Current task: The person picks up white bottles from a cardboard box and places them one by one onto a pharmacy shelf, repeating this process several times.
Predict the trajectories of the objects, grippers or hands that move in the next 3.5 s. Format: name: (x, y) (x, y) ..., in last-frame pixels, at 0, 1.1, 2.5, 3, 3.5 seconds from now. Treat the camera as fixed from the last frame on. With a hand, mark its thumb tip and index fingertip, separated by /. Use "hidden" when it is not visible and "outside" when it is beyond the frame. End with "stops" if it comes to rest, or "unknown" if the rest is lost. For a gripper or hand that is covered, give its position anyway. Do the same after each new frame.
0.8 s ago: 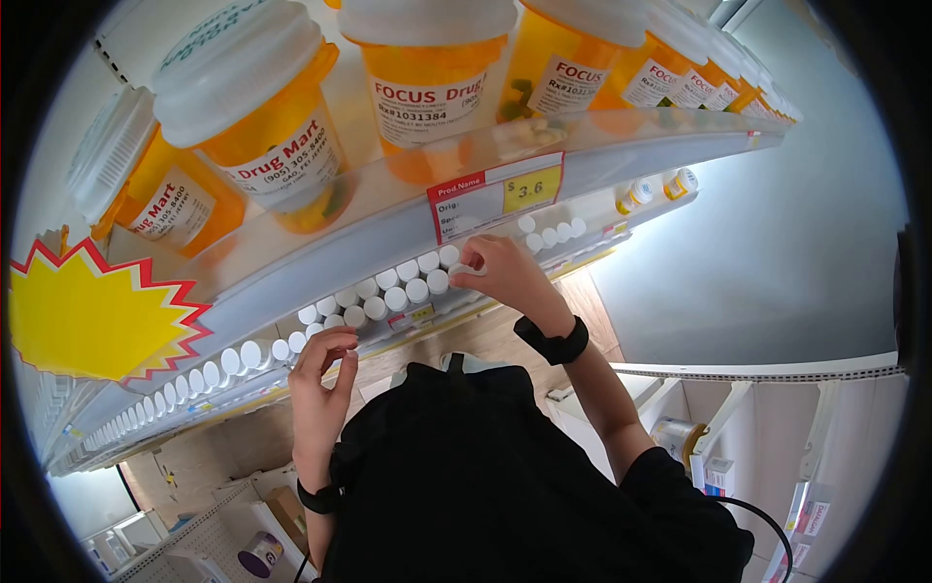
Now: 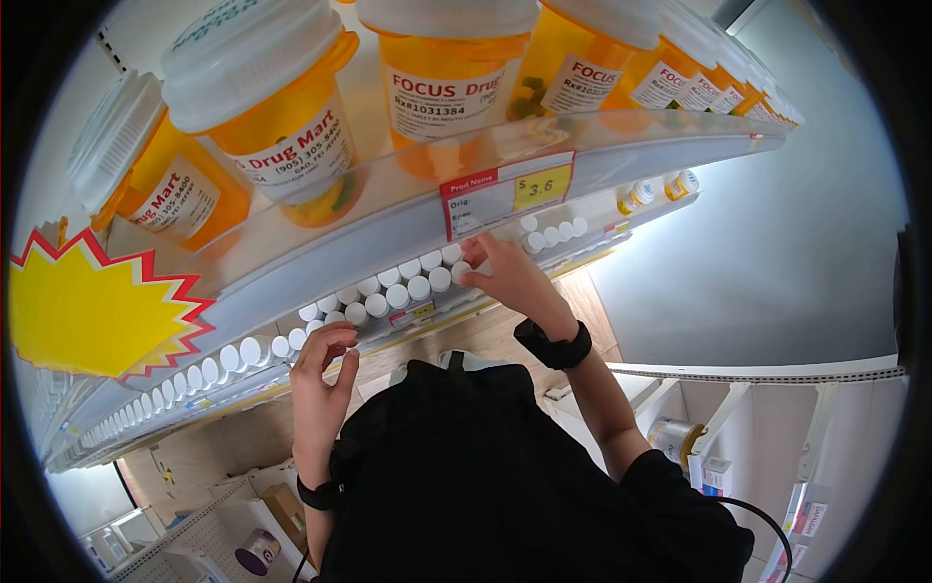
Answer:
small white bottle: (482, 267) (481, 266) (458, 274) hidden hidden
left hand: (353, 352)/(352, 336) (348, 352)/(347, 336) (406, 470)/(407, 456) unknown
right hand: (463, 276)/(470, 251) (465, 276)/(472, 247) (450, 380)/(443, 374) (414, 527)/(400, 517) outside

